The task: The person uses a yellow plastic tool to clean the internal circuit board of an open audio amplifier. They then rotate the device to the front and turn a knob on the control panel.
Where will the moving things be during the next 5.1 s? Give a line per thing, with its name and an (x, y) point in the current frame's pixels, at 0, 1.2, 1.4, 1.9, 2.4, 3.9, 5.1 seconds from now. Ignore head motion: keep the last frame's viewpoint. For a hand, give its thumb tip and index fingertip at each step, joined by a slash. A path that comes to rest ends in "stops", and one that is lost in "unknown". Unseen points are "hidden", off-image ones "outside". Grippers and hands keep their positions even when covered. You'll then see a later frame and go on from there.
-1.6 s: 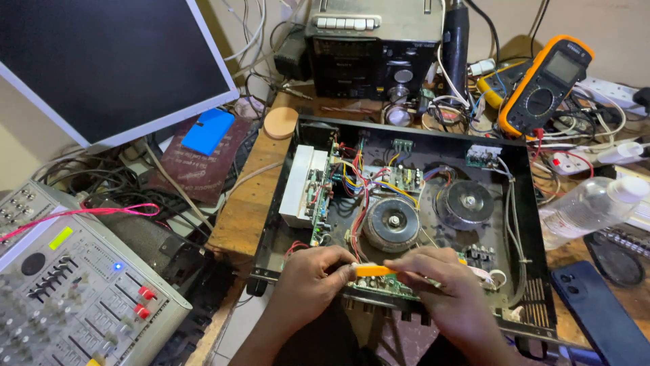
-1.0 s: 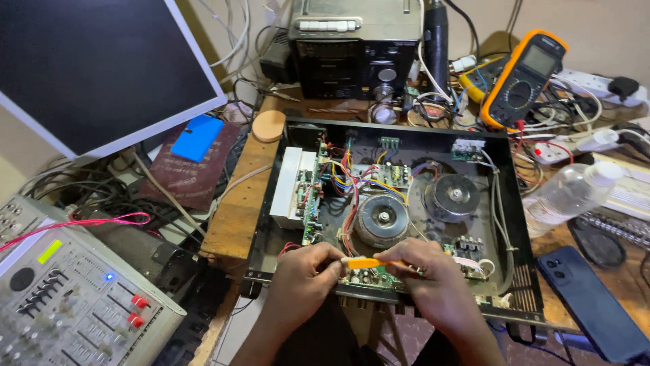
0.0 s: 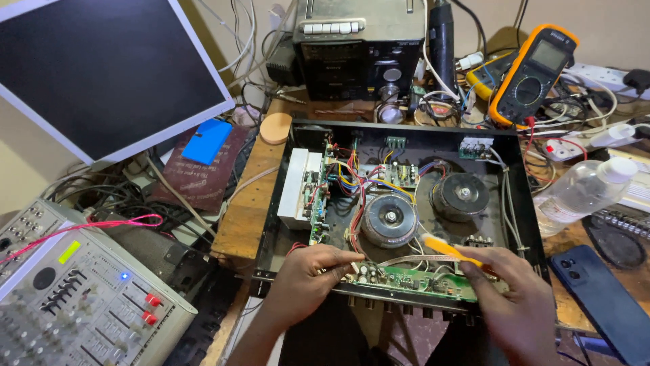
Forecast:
yellow plastic brush: (462, 257) (474, 263) stops
left hand: (349, 268)/(364, 257) (357, 276)/(362, 275) (360, 275)/(365, 275) (362, 272)/(367, 277) (363, 274)/(367, 279) (360, 272)/(366, 278) (356, 273)/(364, 279)
right hand: (465, 268)/(458, 250) (473, 272)/(468, 255) stops

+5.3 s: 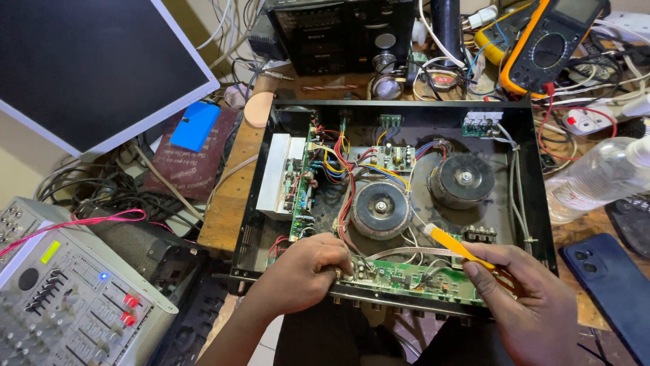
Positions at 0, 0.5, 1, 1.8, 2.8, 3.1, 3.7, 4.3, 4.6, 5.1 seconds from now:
yellow plastic brush: (469, 256) (468, 254) (465, 253) (462, 246) (510, 267) (545, 270) (457, 272) (475, 252) (481, 252) (505, 271)
pink and white ribbon cable: (410, 250) (412, 260) (404, 266) (402, 246) (406, 258) stops
left hand: (324, 274)/(346, 279) (328, 280)/(342, 283) (327, 274)/(341, 278) (328, 278)/(334, 281) (337, 270)/(338, 275) stops
right hand: (468, 266)/(465, 247) (466, 263)/(461, 249) (461, 263)/(458, 245) (462, 257)/(462, 240) (527, 282)/(521, 286) (524, 275)/(526, 289) (446, 278)/(438, 274) (459, 257)/(456, 269) (459, 264)/(449, 265) (489, 276)/(468, 289)

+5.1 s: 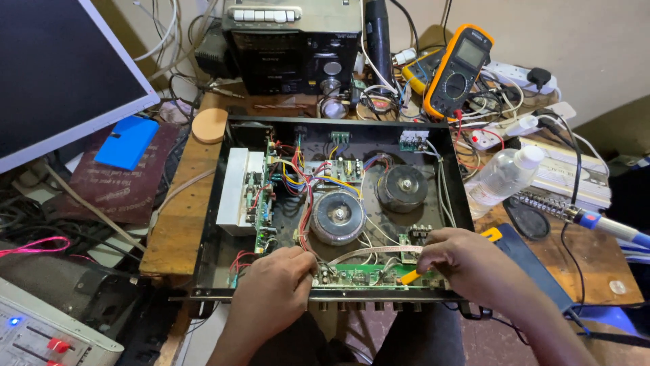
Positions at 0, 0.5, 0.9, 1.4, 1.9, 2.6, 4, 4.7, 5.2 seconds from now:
yellow plastic brush: (447, 257) (439, 256) (478, 252) (484, 255) (491, 248) (418, 259) (334, 237) (368, 259) (373, 257)
left hand: (308, 276)/(307, 279) (308, 274)/(306, 279) (308, 276)/(306, 278) (308, 275)/(306, 278) (307, 276)/(304, 279) (309, 274)/(304, 280) (286, 274)/(288, 280) stops
right hand: (434, 264)/(420, 277) (427, 263)/(419, 272) (475, 269)/(453, 267) (477, 276)/(471, 271) (478, 262)/(454, 251) (417, 266)/(403, 259) (328, 253)/(312, 261) (371, 267)/(342, 261) (372, 261)/(351, 258)

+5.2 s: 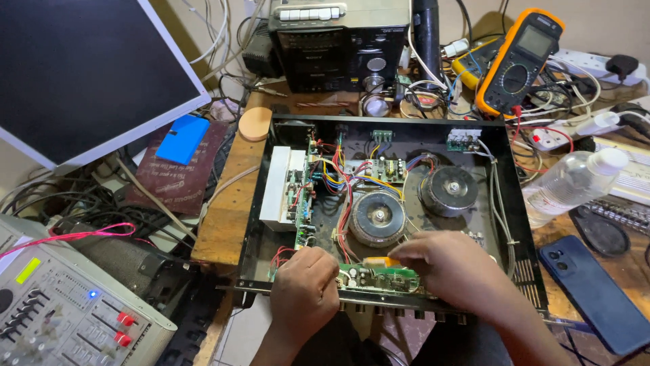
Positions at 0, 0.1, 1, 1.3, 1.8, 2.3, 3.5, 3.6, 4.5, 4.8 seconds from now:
yellow plastic brush: (414, 262) (405, 268) (454, 248) (462, 247) (461, 261) (478, 265) (519, 275) (519, 276) (557, 274) (558, 274)
right hand: (413, 266)/(391, 262) (396, 278)/(376, 273) (456, 261)/(415, 250) (451, 256)/(428, 257) (452, 273)/(425, 271) (452, 269)/(443, 276) (505, 289)/(480, 292) (515, 295)/(484, 297) (533, 284)/(508, 288) (543, 287)/(516, 284)

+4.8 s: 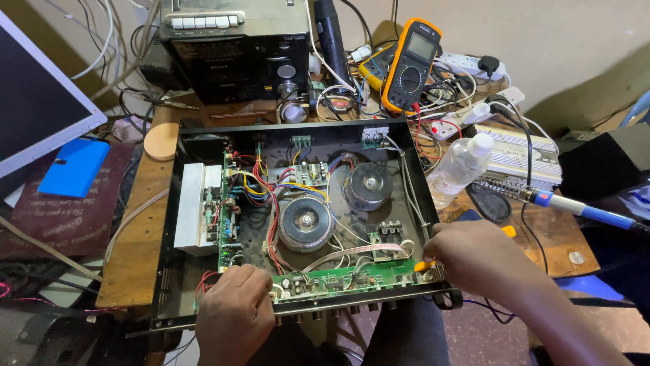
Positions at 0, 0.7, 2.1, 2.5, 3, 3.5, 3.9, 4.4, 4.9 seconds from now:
yellow plastic brush: (463, 249) (446, 254) (332, 270) (326, 263) (444, 250) (454, 253) (459, 279) hidden hidden
open black audio amplifier: (299, 219) (299, 219) (299, 219) (299, 219) (299, 219) (299, 219) (299, 219) (307, 232) (301, 253)
left hand: (260, 290)/(264, 294) (260, 286)/(262, 296) (260, 290)/(258, 298) (259, 288)/(258, 298) (262, 290)/(260, 300) (261, 288)/(261, 299) (258, 289)/(264, 299) (267, 302)/(278, 286) (272, 330)/(279, 316)
right hand: (453, 263)/(433, 264) (439, 267)/(414, 266) (319, 280)/(304, 276) (304, 273)/(284, 270) (454, 265)/(440, 244) (457, 255)/(442, 239) (462, 259)/(446, 245) (458, 281)/(452, 246) (469, 290)/(455, 267)

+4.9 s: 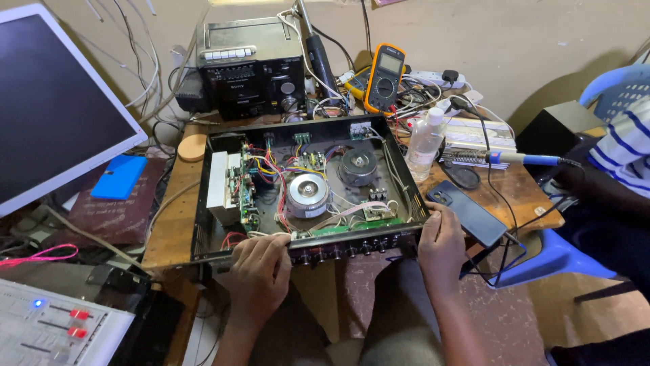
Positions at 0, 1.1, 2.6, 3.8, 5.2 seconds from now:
open black audio amplifier: (305, 193) (302, 215) (307, 199) stops
left hand: (286, 249)/(290, 238) (281, 275)/(283, 252) (287, 262)/(297, 269) (303, 260)/(312, 264) (317, 258)/(330, 262)
right hand: (438, 216)/(427, 205) (361, 324)/(351, 322) (360, 315)/(347, 319) stops

